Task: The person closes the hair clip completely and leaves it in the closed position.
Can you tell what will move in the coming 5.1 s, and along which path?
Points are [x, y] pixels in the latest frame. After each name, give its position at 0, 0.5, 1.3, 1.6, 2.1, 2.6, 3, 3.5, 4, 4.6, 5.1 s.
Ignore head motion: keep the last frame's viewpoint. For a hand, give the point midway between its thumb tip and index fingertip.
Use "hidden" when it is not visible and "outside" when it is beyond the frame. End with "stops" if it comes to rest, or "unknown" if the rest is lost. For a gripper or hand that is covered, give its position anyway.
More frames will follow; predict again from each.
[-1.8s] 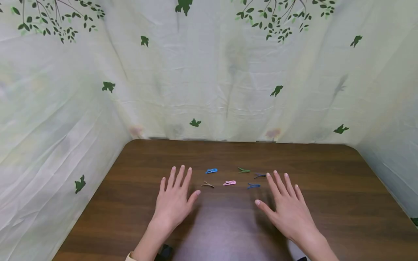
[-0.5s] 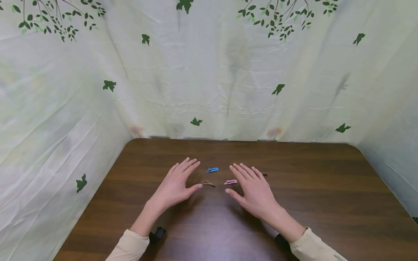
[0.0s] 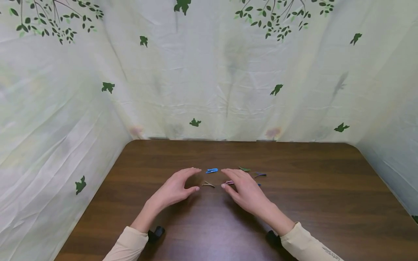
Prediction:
white snap hair clip: [208, 184] [208, 184] [208, 184] [208, 184] [207, 184] [208, 187] [209, 187] [211, 184] [213, 184] [221, 187] [229, 192]
left hand: [193, 180] [193, 180] [193, 184] [193, 183] [193, 184] [193, 184] [193, 184] [192, 183] [197, 183] [202, 188] [209, 195]
right hand: [215, 179] [209, 183] [205, 185] [205, 186] [204, 186] [204, 186] [206, 187] [207, 184] [209, 183] [218, 187] [227, 192]

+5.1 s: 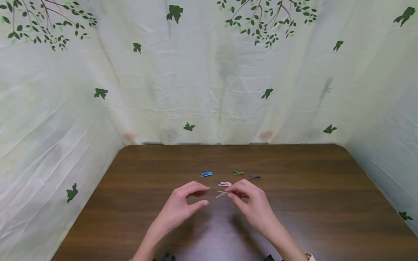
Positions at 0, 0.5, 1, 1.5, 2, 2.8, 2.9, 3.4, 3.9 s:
white snap hair clip: [223, 193] [223, 197] [222, 197] [220, 198] [218, 198] [218, 204] stops
left hand: [203, 197] [209, 200] [212, 200] [211, 201] [208, 199] [209, 205] [210, 204] [209, 203] [206, 202]
right hand: [221, 194] [222, 197] [221, 199] [219, 199] [216, 200] [217, 204] [217, 202] [217, 199] [213, 202]

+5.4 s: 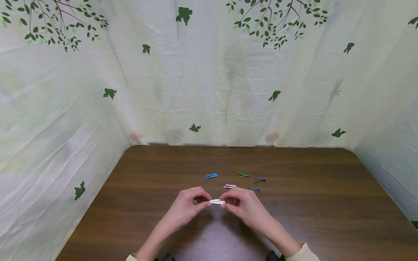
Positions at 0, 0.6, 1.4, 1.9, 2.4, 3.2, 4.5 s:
white snap hair clip: [217, 202] [213, 201] [211, 207] stops
left hand: [206, 203] [202, 202] [199, 208] [199, 209] [200, 209] [200, 201] [214, 186]
right hand: [214, 204] [211, 203] [209, 209] [210, 209] [210, 209] [213, 205] [228, 186]

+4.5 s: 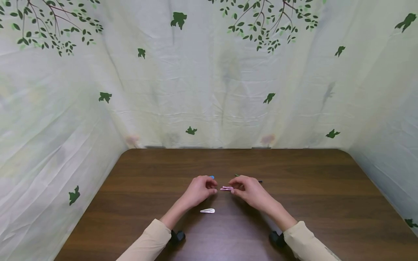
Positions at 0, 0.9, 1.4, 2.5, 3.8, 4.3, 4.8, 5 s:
pink snap hair clip: [227, 188] [227, 188] [227, 189] [227, 187] [231, 190] [232, 196] [228, 200] [227, 201]
left hand: [211, 188] [212, 188] [212, 189] [210, 189] [212, 194] [213, 198] [216, 200] [218, 202]
right hand: [224, 188] [224, 188] [223, 189] [224, 189] [229, 192] [230, 196] [227, 201] [226, 202]

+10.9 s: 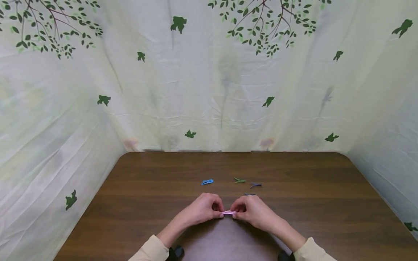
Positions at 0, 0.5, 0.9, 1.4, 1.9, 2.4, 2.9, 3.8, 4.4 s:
left hand: [217, 214] [216, 216] [216, 216] [216, 213] [208, 201] [198, 188] [194, 185] stops
right hand: [226, 214] [226, 216] [226, 216] [225, 213] [218, 200] [212, 189] [208, 183] [203, 180] [204, 183]

